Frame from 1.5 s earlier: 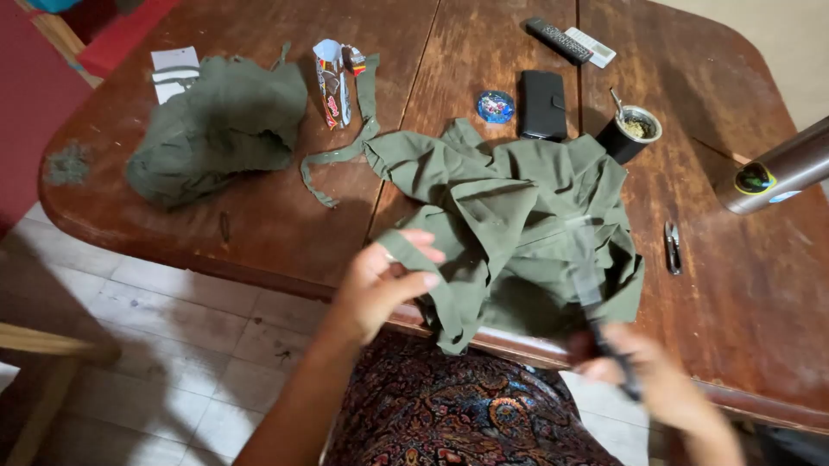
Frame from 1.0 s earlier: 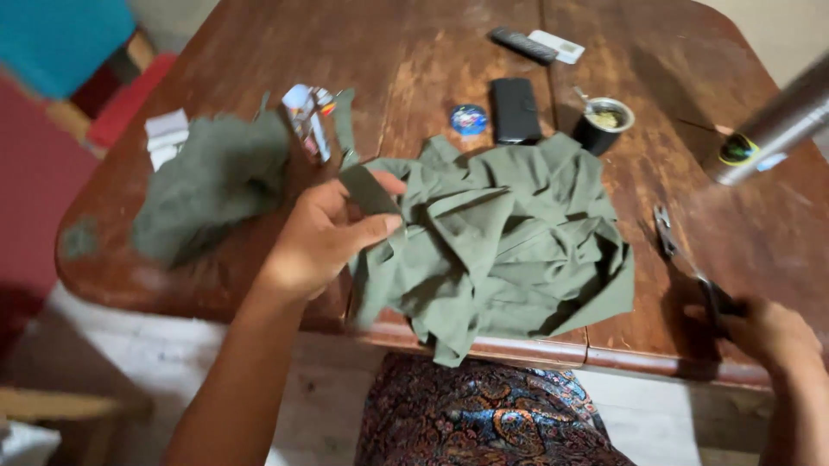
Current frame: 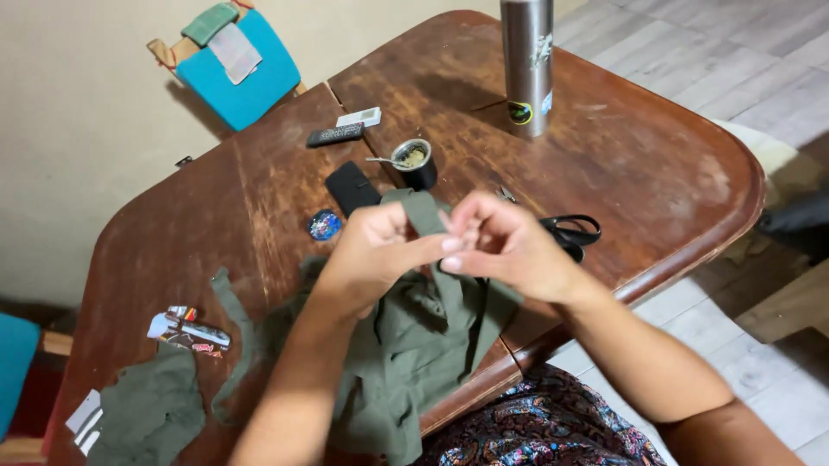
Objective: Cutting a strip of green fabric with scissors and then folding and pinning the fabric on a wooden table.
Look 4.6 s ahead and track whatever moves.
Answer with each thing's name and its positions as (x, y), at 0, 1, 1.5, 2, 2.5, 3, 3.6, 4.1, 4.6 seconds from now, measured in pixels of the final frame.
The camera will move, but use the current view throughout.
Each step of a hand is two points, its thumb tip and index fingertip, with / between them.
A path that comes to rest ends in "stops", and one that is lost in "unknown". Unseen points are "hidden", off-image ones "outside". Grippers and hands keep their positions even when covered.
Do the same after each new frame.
narrow green fabric strip: (426, 217) (421, 268) (425, 271) (424, 278) stops
left hand: (460, 243)/(455, 231) (429, 280)/(424, 268) (431, 272)/(424, 266) (421, 278)/(417, 274) stops
right hand: (449, 265)/(450, 232) (427, 275)/(426, 266) (428, 270)/(429, 264) (430, 271)/(432, 263) (438, 275)/(435, 260) (437, 278)/(437, 263) stops

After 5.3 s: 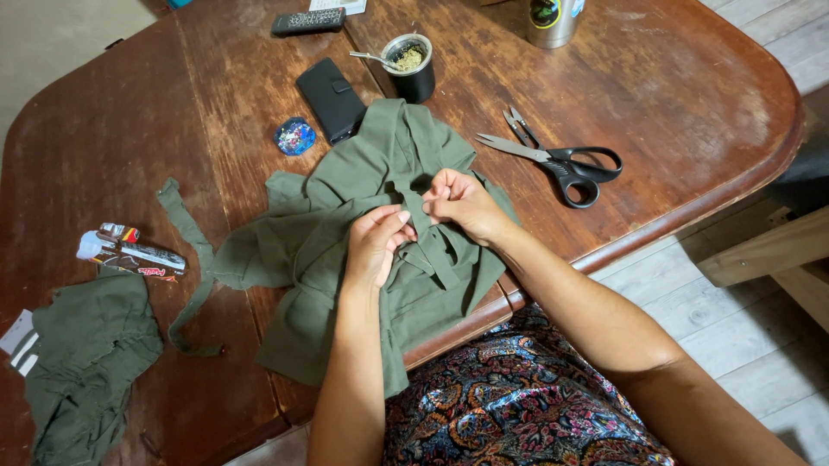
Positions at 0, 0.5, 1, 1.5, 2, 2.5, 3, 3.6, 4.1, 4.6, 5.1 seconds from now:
narrow green fabric strip: (417, 214) (417, 212) (420, 222) (420, 208) (436, 183) (482, 222) (438, 254) (423, 269) (414, 259) (399, 254) (405, 270)
left hand: (407, 214)/(406, 210) (406, 213)/(404, 209) (409, 214)/(408, 208) (422, 228)/(417, 218) (462, 280)/(445, 280) (448, 338)/(422, 343) (390, 321)/(374, 315) (358, 322)/(345, 320) (323, 338)/(316, 335) (308, 331)/(304, 325) (280, 328)/(305, 335)
right hand: (428, 209)/(437, 192) (428, 208)/(436, 192) (418, 210)/(428, 193) (416, 190)/(430, 172) (431, 103)/(452, 92) (574, 109)/(574, 82) (538, 174)/(534, 170) (505, 223)/(495, 217) (508, 200)/(515, 194) (510, 208)/(483, 204) (519, 203)/(507, 206)

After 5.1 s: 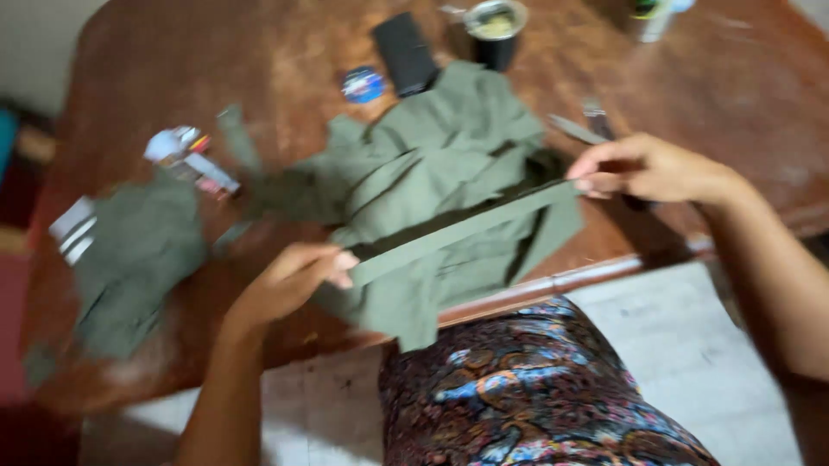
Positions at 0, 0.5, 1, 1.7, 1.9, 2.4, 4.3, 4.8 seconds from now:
narrow green fabric strip: (464, 228) (465, 235) (467, 232) (468, 248) (470, 270) (467, 284) (508, 422) (508, 422)
large green garment: (434, 188) (434, 188) (434, 188) (434, 188) (434, 188) (434, 188) (384, 157) (347, 136)
left hand: (337, 256)/(355, 269) (365, 273)/(358, 288) (364, 280)/(355, 285) (359, 287)/(353, 290) (358, 304)/(364, 276) (351, 320)/(354, 310) unknown
right hand: (588, 186)/(574, 186) (579, 194)/(568, 194) (584, 190)/(576, 191) (577, 221)/(578, 219) (583, 243)/(583, 238) (590, 256)/(591, 254) (503, 200)/(511, 111) outside/(578, 5)

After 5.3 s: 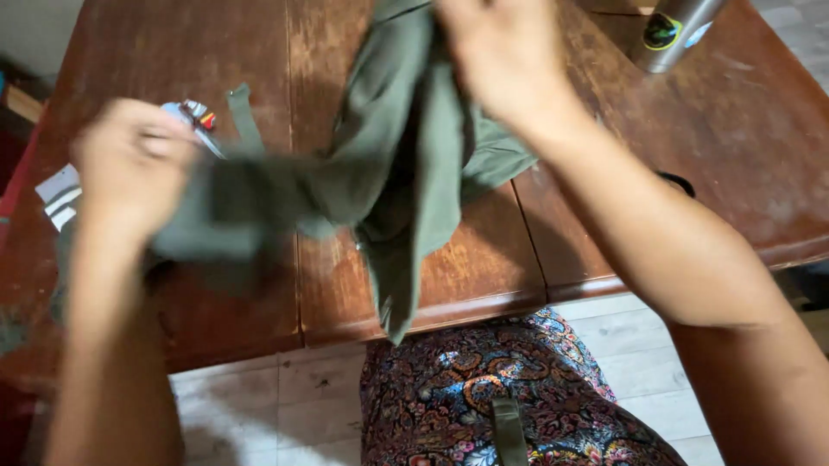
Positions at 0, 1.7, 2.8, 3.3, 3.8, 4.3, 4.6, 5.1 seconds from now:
large green garment: (382, 162) (438, 95) (422, 220) (403, 216) (419, 236) (417, 236) (413, 223) (421, 234)
left hand: (155, 143)/(183, 134) (32, 92)/(40, 73) (168, 332)/(156, 334) (117, 277)/(113, 296) (233, 332)/(164, 290) (428, 286)/(438, 274) (449, 276)/(445, 257) (352, 328)/(308, 266)
right hand: outside outside (518, 209)/(539, 210) (560, 146)/(571, 163) (541, 212)/(561, 218) (532, 210)/(541, 211) (455, 260)/(446, 252) (465, 275)/(491, 201)

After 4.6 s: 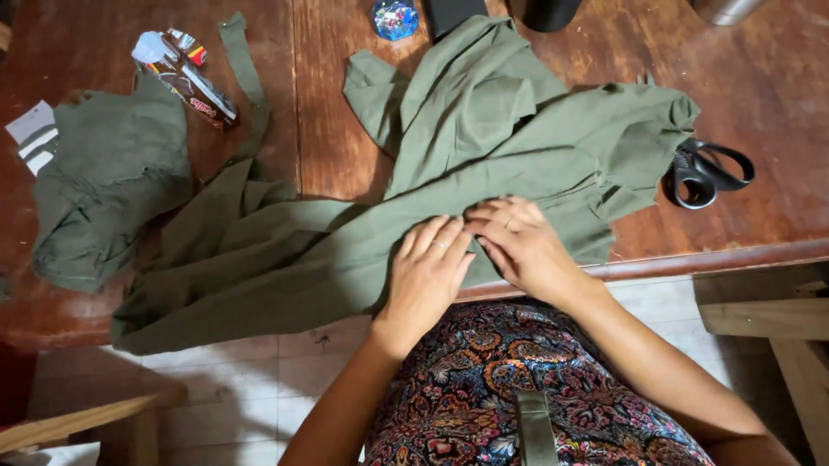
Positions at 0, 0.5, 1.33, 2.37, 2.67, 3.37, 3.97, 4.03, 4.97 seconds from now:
narrow green fabric strip: (535, 428) (535, 428) (535, 428) (533, 272) (535, 255) (548, 239) (551, 239) (544, 250) (464, 204)
left hand: (471, 253)/(468, 231) (362, 301)/(315, 233) unknown
right hand: (480, 237)/(470, 226) (487, 252)/(521, 169) outside/(640, 451) (586, 178)/(595, 174) (588, 175)/(597, 161) (621, 189)/(615, 160) (624, 183)/(617, 158) (632, 184)/(622, 161) (596, 168)/(594, 166)

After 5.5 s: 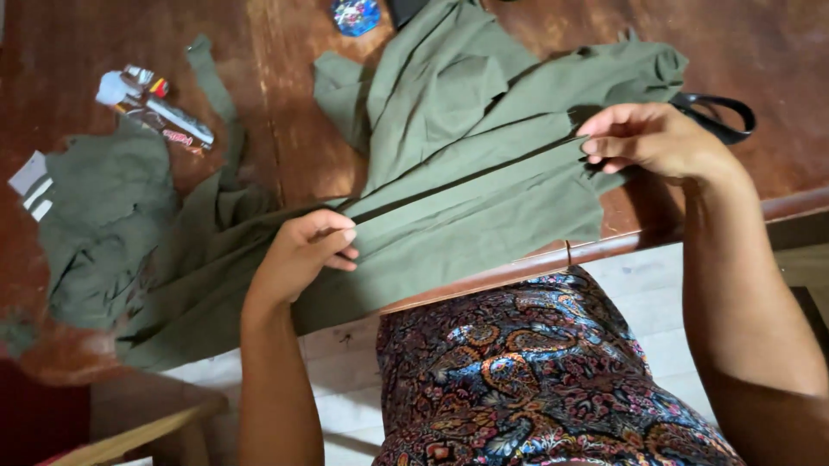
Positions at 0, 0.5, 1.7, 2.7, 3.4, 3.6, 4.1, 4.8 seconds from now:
left hand: (350, 235)/(354, 228) (354, 247)/(370, 232) (348, 226)/(352, 238) (363, 246)/(367, 253) (364, 239)/(366, 247) (362, 241)/(363, 255) (366, 254)/(357, 268) (350, 255)/(344, 268)
right hand: (587, 151)/(582, 135) (588, 169)/(570, 147) (588, 132)/(594, 144) (582, 158)/(573, 147) (579, 151)/(586, 137) stops

